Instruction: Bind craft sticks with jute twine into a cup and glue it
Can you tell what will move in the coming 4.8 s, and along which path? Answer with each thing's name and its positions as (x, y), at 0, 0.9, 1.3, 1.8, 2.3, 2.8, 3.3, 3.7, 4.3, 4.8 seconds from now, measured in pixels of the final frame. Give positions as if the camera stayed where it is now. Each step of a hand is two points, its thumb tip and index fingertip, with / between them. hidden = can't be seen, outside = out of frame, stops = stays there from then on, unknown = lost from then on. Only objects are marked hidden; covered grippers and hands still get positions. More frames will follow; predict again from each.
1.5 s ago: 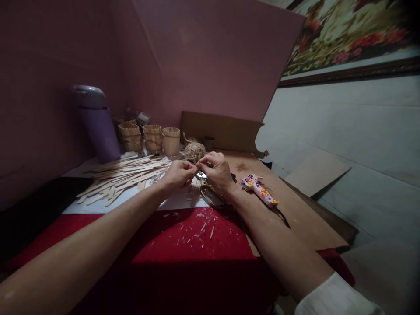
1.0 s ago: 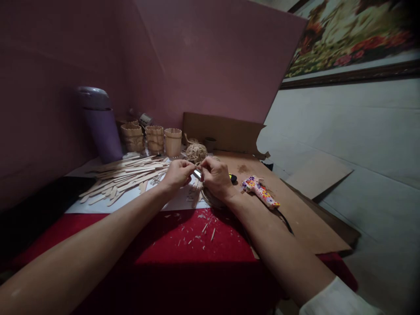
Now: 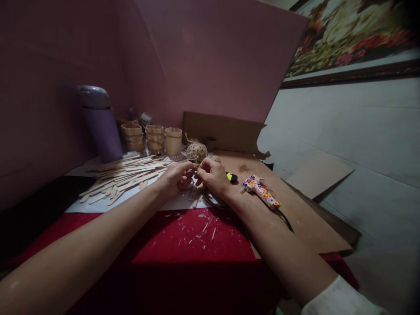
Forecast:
left hand: (197, 168)/(190, 170) (199, 168)/(193, 171) (203, 169)/(198, 174) (204, 168)/(195, 173) (196, 164)/(186, 168) (194, 166)/(193, 169) unknown
right hand: (197, 171)/(200, 172) (198, 166)/(203, 167) (197, 160)/(203, 165) (198, 159)/(204, 164) (192, 166)/(202, 164) (196, 173)/(199, 166) (201, 169)/(197, 170) (199, 168)/(197, 172) (203, 166)/(202, 168) (203, 164)/(201, 167)

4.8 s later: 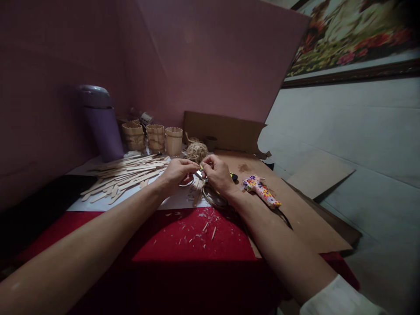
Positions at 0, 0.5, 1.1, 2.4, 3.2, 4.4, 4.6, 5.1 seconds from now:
left hand: (202, 168)/(200, 170) (203, 169)/(200, 171) (201, 167)/(197, 170) (201, 167)/(193, 171) (194, 163)/(186, 165) (203, 165)/(201, 171) stops

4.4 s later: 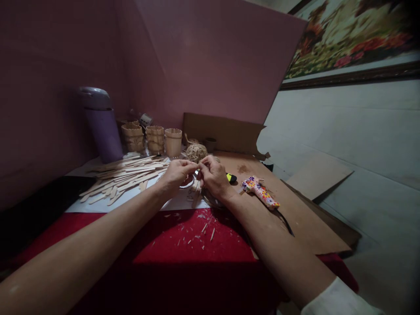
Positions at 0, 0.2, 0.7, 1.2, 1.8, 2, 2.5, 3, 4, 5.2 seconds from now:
right hand: (199, 164)/(200, 167) (199, 162)/(201, 165) (199, 158)/(201, 165) (199, 163)/(202, 166) (198, 160)/(201, 164) (198, 157)/(201, 165) (209, 154)/(206, 154) (200, 165)/(199, 169) (192, 170)/(197, 170) (200, 163)/(202, 165)

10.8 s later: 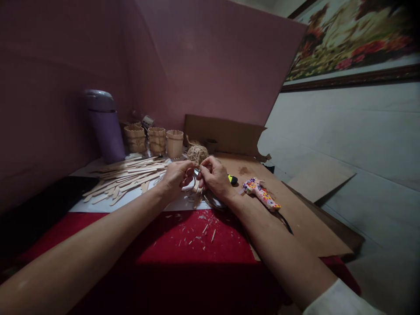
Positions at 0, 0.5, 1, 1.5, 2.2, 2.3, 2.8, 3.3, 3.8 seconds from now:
left hand: (199, 165)/(193, 170) (198, 165)/(189, 170) (200, 167)/(196, 170) (205, 169)/(202, 169) (204, 167)/(199, 171) (202, 166)/(198, 169) (202, 165)/(196, 169) (201, 167)/(197, 172) (201, 161)/(196, 166)

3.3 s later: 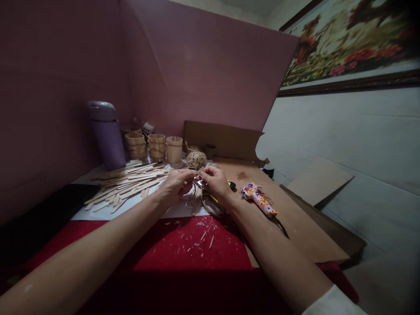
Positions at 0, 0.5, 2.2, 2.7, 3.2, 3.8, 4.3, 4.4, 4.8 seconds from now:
strand of jute twine: (198, 174) (196, 170) (191, 181) (190, 182) (191, 182) (191, 182) (191, 183) (190, 184) (203, 173)
right hand: (200, 169)/(201, 175) (196, 169)/(196, 176) (195, 173)/(197, 182) (193, 176)/(195, 185) (193, 177)/(195, 187) (194, 177)/(196, 186) (194, 177)/(196, 186) (194, 176)/(196, 186) (201, 173)/(201, 179)

